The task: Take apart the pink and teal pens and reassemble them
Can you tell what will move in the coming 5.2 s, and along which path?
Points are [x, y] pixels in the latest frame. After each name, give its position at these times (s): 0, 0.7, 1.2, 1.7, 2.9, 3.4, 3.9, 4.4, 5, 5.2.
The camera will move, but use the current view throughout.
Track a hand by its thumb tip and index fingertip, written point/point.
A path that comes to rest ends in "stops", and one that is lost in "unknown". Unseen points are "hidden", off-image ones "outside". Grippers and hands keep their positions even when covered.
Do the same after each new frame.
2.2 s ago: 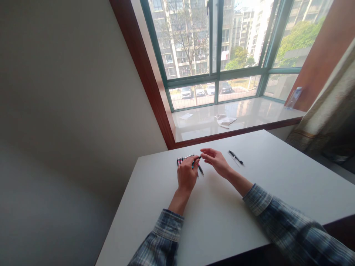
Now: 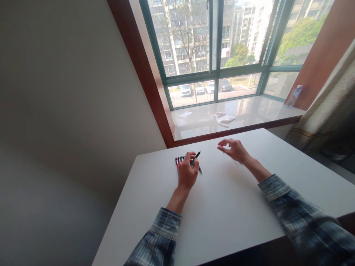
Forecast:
teal pen barrel: [192, 161] [200, 167] [200, 167] [198, 165] [196, 164] [196, 164] stops
black pen grip section: [197, 154] [204, 162] [206, 160] [206, 158] [205, 156] [206, 156] [206, 157] [207, 155] [209, 151] [220, 141]
left hand: [196, 159]/[197, 156] [206, 163]/[206, 160] [206, 163]/[206, 158] [205, 162]/[206, 160] [203, 159]/[205, 159] [203, 159]/[205, 159] [204, 159]/[205, 161] stops
right hand: [219, 148]/[218, 148] [204, 156]/[214, 164] [206, 153]/[213, 163] [207, 153]/[216, 161] [207, 155]/[206, 150] [208, 157]/[205, 145] [208, 156]/[206, 146] [209, 155]/[207, 144] [214, 148]/[212, 139] [223, 139]/[222, 133]

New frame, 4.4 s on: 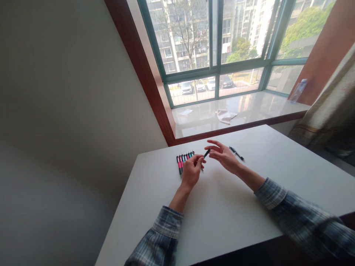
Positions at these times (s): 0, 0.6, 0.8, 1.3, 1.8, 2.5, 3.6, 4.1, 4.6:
black pen grip section: [207, 153] [210, 149] [220, 139] [228, 141] [228, 148] [226, 151] stops
thin ink refill: hidden [206, 155] [209, 154] [195, 148] [197, 147] [197, 147] [198, 148] [202, 148] [210, 152]
left hand: [204, 157]/[206, 159] [204, 157]/[206, 158] [206, 159]/[207, 159] [197, 154]/[197, 152] [199, 153]/[198, 152] [199, 154]/[198, 153] [199, 155]/[198, 153] [203, 155]/[201, 154] [209, 160]/[207, 159]
right hand: [209, 153]/[207, 142] [214, 146]/[213, 137] [223, 137]/[223, 131] [227, 136]/[229, 135] [227, 144]/[227, 144] [230, 144]/[230, 144] [227, 153]/[231, 154] [214, 149]/[214, 149] [210, 155]/[209, 156]

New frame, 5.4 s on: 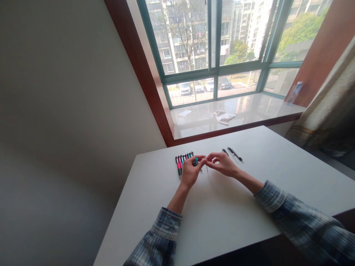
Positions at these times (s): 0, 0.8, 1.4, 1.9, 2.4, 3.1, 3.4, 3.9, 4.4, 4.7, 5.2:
teal pen barrel: [195, 161] [185, 158] [186, 159] [187, 159] [187, 159] [189, 160] [198, 165] [206, 169] stops
thin ink refill: [207, 168] [214, 158] [215, 162] [217, 160] [224, 160] [227, 161] stops
left hand: [207, 160]/[206, 158] [194, 152]/[193, 155] [196, 154]/[194, 159] [196, 155]/[195, 159] [197, 156]/[195, 159] [199, 157]/[198, 159] [210, 163]/[210, 165] [216, 171]/[215, 171] stops
right hand: [206, 162]/[206, 164] [217, 165]/[215, 162] [222, 170]/[217, 171] [222, 170]/[218, 173] [229, 167]/[225, 169] [229, 165]/[225, 166] [224, 163]/[222, 162] [216, 169]/[214, 169] [215, 170]/[214, 171] [215, 169]/[214, 171] [216, 167]/[215, 168]

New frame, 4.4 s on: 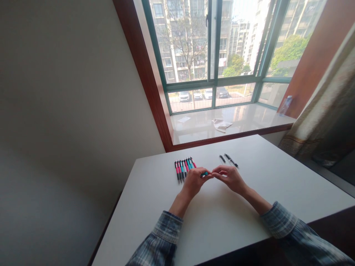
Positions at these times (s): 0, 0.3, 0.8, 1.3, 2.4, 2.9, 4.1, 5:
teal pen barrel: [205, 174] [205, 175] [205, 175] [204, 173] [200, 169] [201, 171] [212, 162] [234, 155]
left hand: [215, 176]/[213, 176] [214, 176]/[213, 176] [213, 175]/[213, 178] [213, 174]/[213, 172] [205, 167]/[209, 164] [203, 161]/[202, 160] [207, 165]/[205, 164] [204, 165]/[203, 165]
right hand: [213, 174]/[212, 175] [213, 174]/[212, 175] [214, 171]/[213, 172] [218, 161]/[217, 163] [218, 158]/[217, 160] [203, 180]/[207, 177] [220, 157]/[217, 155] [236, 160]/[238, 159]

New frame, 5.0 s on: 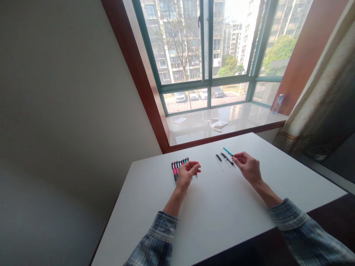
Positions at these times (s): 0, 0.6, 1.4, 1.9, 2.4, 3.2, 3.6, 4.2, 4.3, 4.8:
teal pen barrel: [229, 153] [226, 159] stops
left hand: [201, 164]/[199, 164] [201, 164]/[199, 164] [201, 164]/[200, 164] [202, 164]/[201, 164] [202, 164]/[201, 164] [202, 164]/[201, 164] [208, 167]/[207, 166] [216, 172]/[216, 173] [214, 172]/[214, 170] [198, 161]/[199, 163]
right hand: [232, 157]/[234, 157] [228, 163]/[230, 165] [229, 166]/[228, 165] [228, 167]/[227, 166] [228, 167]/[227, 167] [226, 170]/[223, 172] [220, 170]/[218, 170] [215, 173]/[214, 174] [217, 171]/[216, 172] [226, 153]/[225, 153]

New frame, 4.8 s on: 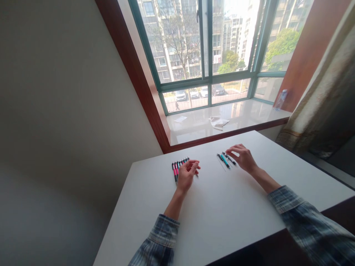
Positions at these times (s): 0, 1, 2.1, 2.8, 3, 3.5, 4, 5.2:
right hand: [228, 152]/[226, 153] [225, 158]/[222, 159] [224, 163]/[222, 165] [226, 153]/[224, 154] [227, 153]/[224, 154] [224, 159]/[219, 158] [224, 160]/[220, 160] [223, 165]/[222, 168]

